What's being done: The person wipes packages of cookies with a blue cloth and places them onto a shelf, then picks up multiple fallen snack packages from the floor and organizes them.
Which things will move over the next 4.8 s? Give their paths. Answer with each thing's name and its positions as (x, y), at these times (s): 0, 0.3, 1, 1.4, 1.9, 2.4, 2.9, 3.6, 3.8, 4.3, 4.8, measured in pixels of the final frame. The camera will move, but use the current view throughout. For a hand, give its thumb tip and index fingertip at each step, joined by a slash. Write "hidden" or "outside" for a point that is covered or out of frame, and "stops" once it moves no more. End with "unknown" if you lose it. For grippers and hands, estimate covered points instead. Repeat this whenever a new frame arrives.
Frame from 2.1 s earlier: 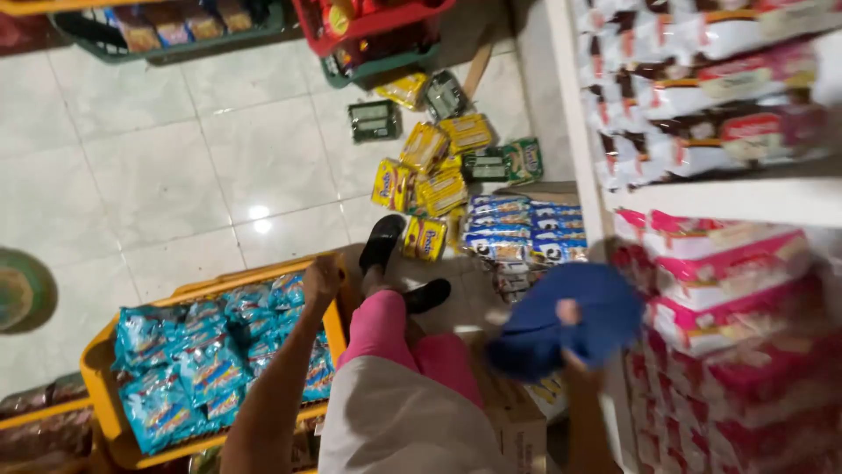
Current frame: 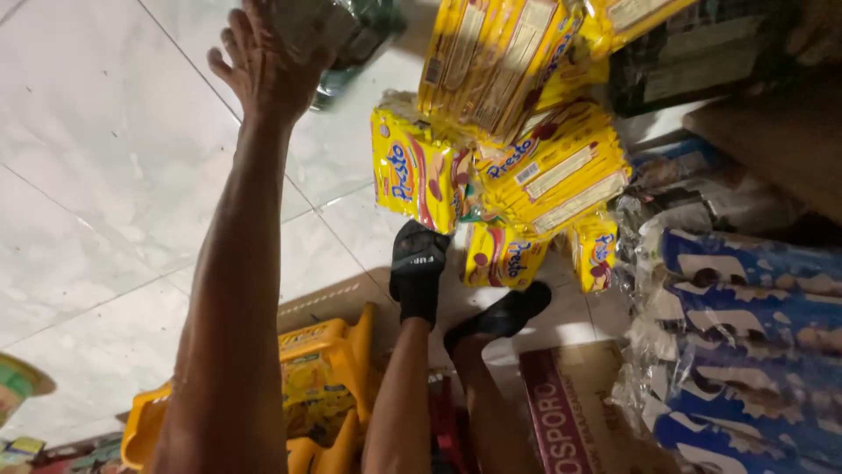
green Presto cookie pack: (339, 33) (289, 56) (377, 245) outside hidden hidden hidden hidden hidden hidden hidden
left hand: (329, 52)/(260, 4) (322, 108)/(257, 95) (350, 286)/(359, 263) outside unknown

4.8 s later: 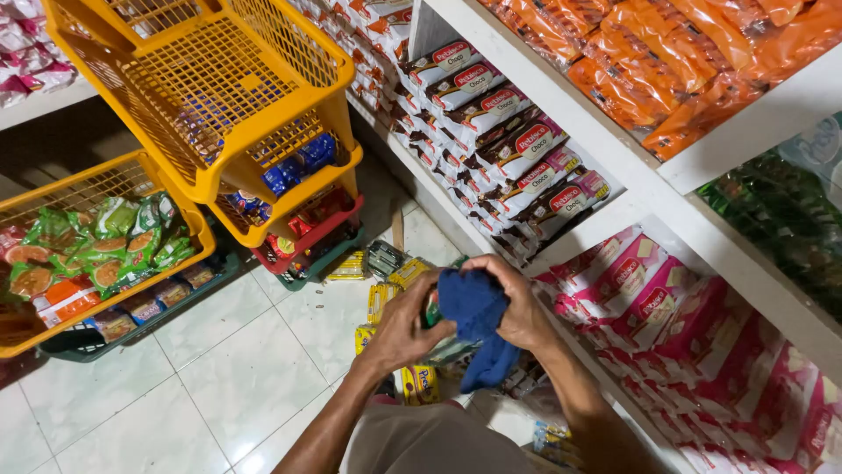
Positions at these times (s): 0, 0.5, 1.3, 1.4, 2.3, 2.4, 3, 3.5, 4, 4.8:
blue cloth: (475, 312) (500, 313) (470, 295) (485, 303) (512, 327) (512, 328) (500, 335) (504, 332) (446, 343) (509, 290)
green Presto cookie pack: (437, 320) (438, 319) (446, 329) (445, 311) (448, 314) (448, 315) (446, 337) (459, 325) (469, 274) (455, 322)
left hand: (460, 325)/(446, 276) (443, 282)/(435, 270) (447, 271)/(450, 273) (437, 265)/(439, 268) (406, 269)/(412, 265) (402, 268)/(410, 269) (490, 285)/(475, 271) (466, 259)/(459, 250) (431, 288)/(436, 278) (431, 301)/(443, 289)
right hand: (460, 301)/(462, 261) (490, 314)/(493, 270) (461, 305)/(462, 256) (475, 300)/(476, 251) (481, 332)/(494, 312) (480, 333)/(491, 309) (471, 349)/(482, 318) (477, 341)/(492, 328) (426, 364)/(440, 309) (484, 269)/(497, 232)

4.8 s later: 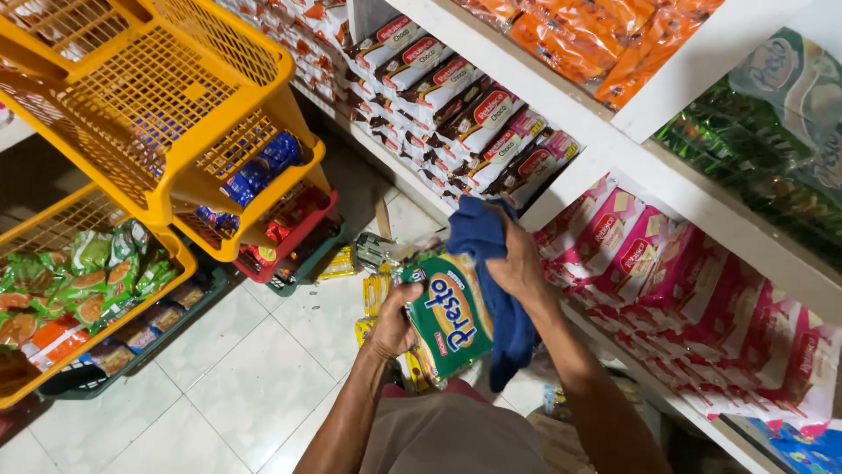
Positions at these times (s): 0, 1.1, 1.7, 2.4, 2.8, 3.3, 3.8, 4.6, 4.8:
blue cloth: (491, 270) (445, 293) (499, 277) (432, 353) (487, 274) (470, 298) (455, 284) (468, 287) (496, 323)
green Presto cookie pack: (446, 311) (444, 251) (446, 295) (427, 262) (423, 266) (423, 272) (420, 266) (424, 274) (439, 292)
left hand: (417, 294)/(429, 279) (410, 278)/(432, 279) (440, 306)/(434, 296) (404, 274)/(427, 286) (427, 278)/(430, 281) (436, 297)/(423, 290) (432, 300)/(423, 294) (427, 297)/(423, 293) (434, 304)/(429, 290)
right hand: (462, 254)/(469, 213) (423, 330)/(432, 267) (478, 255)/(489, 245) (412, 365)/(416, 332) (480, 274)/(482, 259) (469, 299)/(467, 283) (438, 299)/(435, 238) (459, 306)/(458, 246) (473, 280)/(484, 267)

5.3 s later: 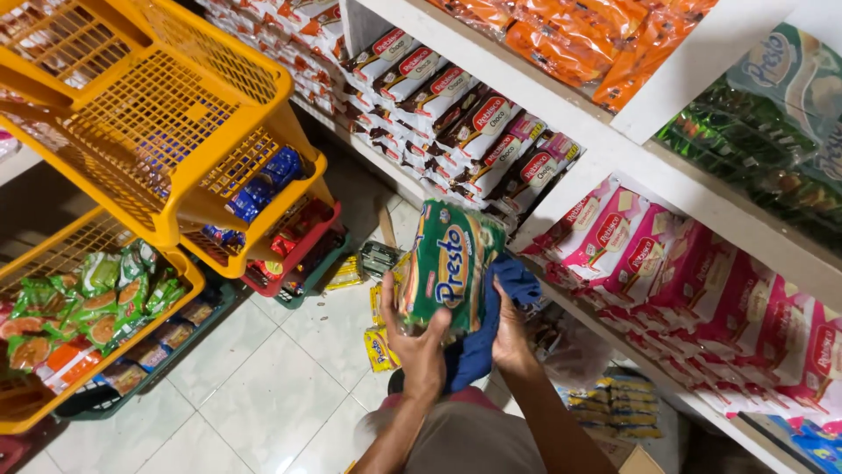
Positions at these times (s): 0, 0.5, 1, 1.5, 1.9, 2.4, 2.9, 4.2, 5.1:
blue cloth: (492, 313) (441, 338) (485, 259) (462, 284) (429, 329) (494, 252) (450, 264) (424, 324) (450, 241)
green Presto cookie pack: (450, 267) (447, 253) (437, 279) (425, 285) (448, 257) (432, 282) (412, 286) (404, 254) (410, 282)
left hand: (446, 315)/(393, 277) (434, 307)/(383, 263) (442, 315)/(396, 261) (438, 316)/(388, 261) (415, 329)/(380, 258) (434, 315)/(372, 259) (414, 295)/(385, 267) (394, 265)/(394, 276) (433, 299)/(406, 281)
right hand: (495, 283)/(481, 280) (430, 339)/(419, 319) (470, 266)/(469, 229) (454, 281)/(451, 242) (406, 354)/(396, 301) (479, 248)/(489, 222) (433, 256)/(422, 224) (414, 351)/(404, 284) (441, 258)/(430, 219)

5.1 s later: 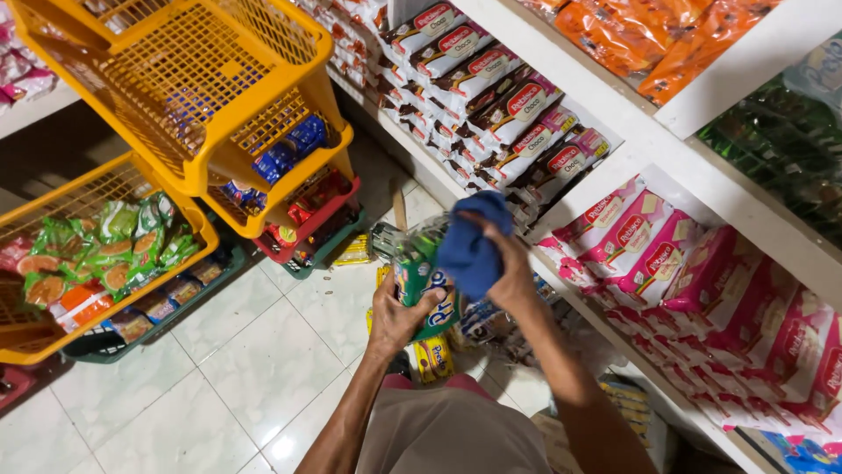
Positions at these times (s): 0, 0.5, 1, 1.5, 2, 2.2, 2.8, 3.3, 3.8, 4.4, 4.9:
blue cloth: (474, 244) (453, 269) (421, 325) (441, 297) (454, 299) (494, 269) (431, 352) (453, 317) (443, 331) (447, 334) (460, 316)
green Presto cookie pack: (426, 279) (420, 290) (391, 248) (402, 266) (403, 271) (414, 277) (413, 272) (398, 275) stops
left hand: (447, 298)/(422, 278) (449, 303)/(427, 279) (377, 258)/(394, 264) (388, 274)/(410, 273) (398, 279)/(410, 281) (389, 283)/(406, 283) (390, 284)/(404, 277) (392, 274)/(406, 276) (397, 275)/(400, 277) (409, 279)/(397, 278) (409, 280)/(400, 279)
right hand: (462, 259)/(458, 220) (443, 277)/(440, 243) (398, 352)/(388, 307) (427, 310)/(429, 269) (456, 293)/(436, 273) (491, 267)/(497, 244) (426, 370)/(414, 337) (445, 327)/(425, 302) (449, 330)/(420, 324) (441, 345)/(427, 322) (453, 322)/(436, 304)

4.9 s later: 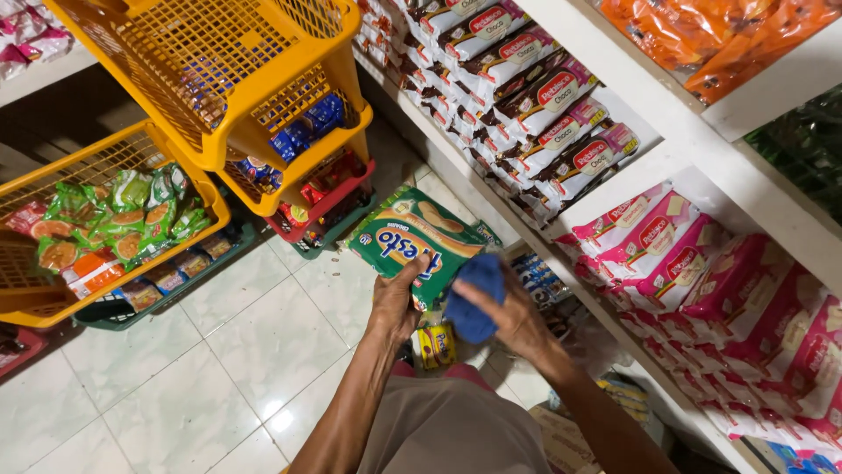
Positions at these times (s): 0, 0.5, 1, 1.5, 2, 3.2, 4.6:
blue cloth: (476, 298) (483, 295) (455, 302) (467, 293) (498, 266) (608, 330) outside
green Presto cookie pack: (417, 242) (423, 239) (437, 229) (447, 225) (446, 266) (559, 295) outside
left hand: (427, 255)/(417, 253) (431, 256)/(420, 251) (439, 247)/(437, 250) (441, 258)/(437, 261) (445, 288)/(441, 277) (542, 309)/(539, 291) outside
right hand: (467, 302)/(453, 282) (482, 307)/(467, 282) (437, 329)/(444, 270) (447, 309)/(461, 258) (491, 257)/(505, 217) (623, 332)/(613, 307) outside

